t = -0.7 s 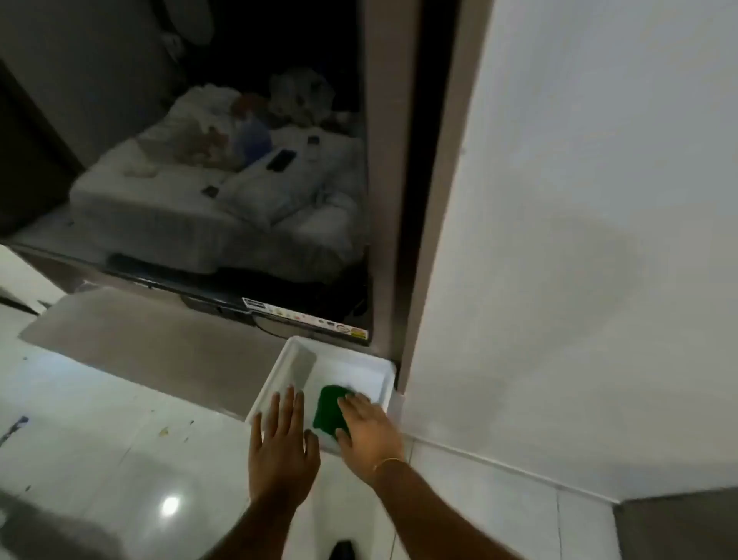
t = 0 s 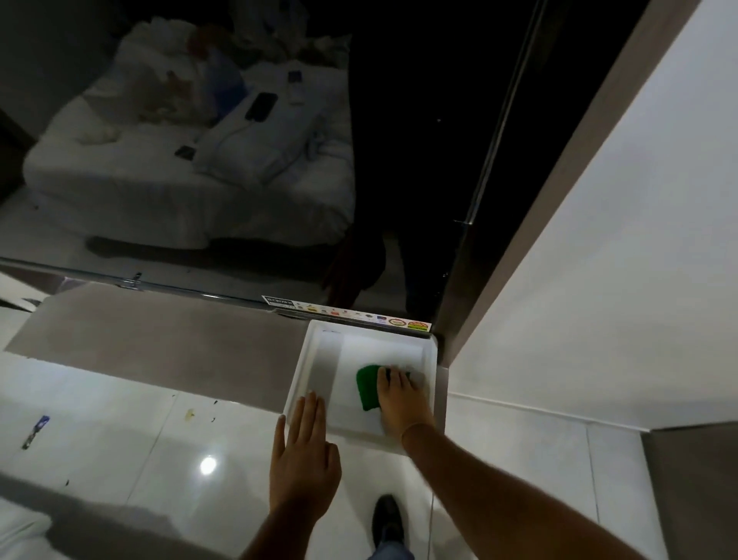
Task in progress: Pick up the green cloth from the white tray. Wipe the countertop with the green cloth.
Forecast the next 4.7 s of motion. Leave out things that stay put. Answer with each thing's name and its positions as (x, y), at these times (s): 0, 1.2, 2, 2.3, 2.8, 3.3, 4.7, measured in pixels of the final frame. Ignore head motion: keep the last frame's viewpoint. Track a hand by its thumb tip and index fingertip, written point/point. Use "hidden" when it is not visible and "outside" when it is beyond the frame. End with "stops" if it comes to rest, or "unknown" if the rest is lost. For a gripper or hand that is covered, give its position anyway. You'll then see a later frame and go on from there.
green cloth: (375, 387) outside outside outside outside outside outside
left hand: (327, 443)/(316, 397) outside outside outside outside outside outside
right hand: (385, 409)/(386, 364) outside outside outside outside outside outside

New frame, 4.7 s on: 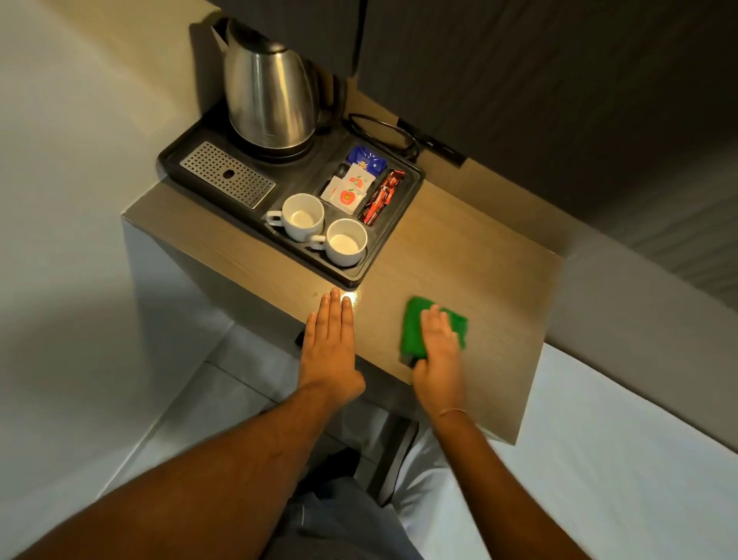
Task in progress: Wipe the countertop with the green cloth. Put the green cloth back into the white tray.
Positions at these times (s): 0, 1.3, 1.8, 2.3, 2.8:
green cloth: (431, 329) (555, 289) (372, 275) (19, 445) outside
left hand: (353, 371)/(340, 298) (347, 375)/(343, 298) (287, 341)/(270, 289) outside outside
right hand: (429, 359)/(432, 310) (544, 312)/(568, 287) (381, 321)/(383, 263) (72, 469)/(8, 429) outside

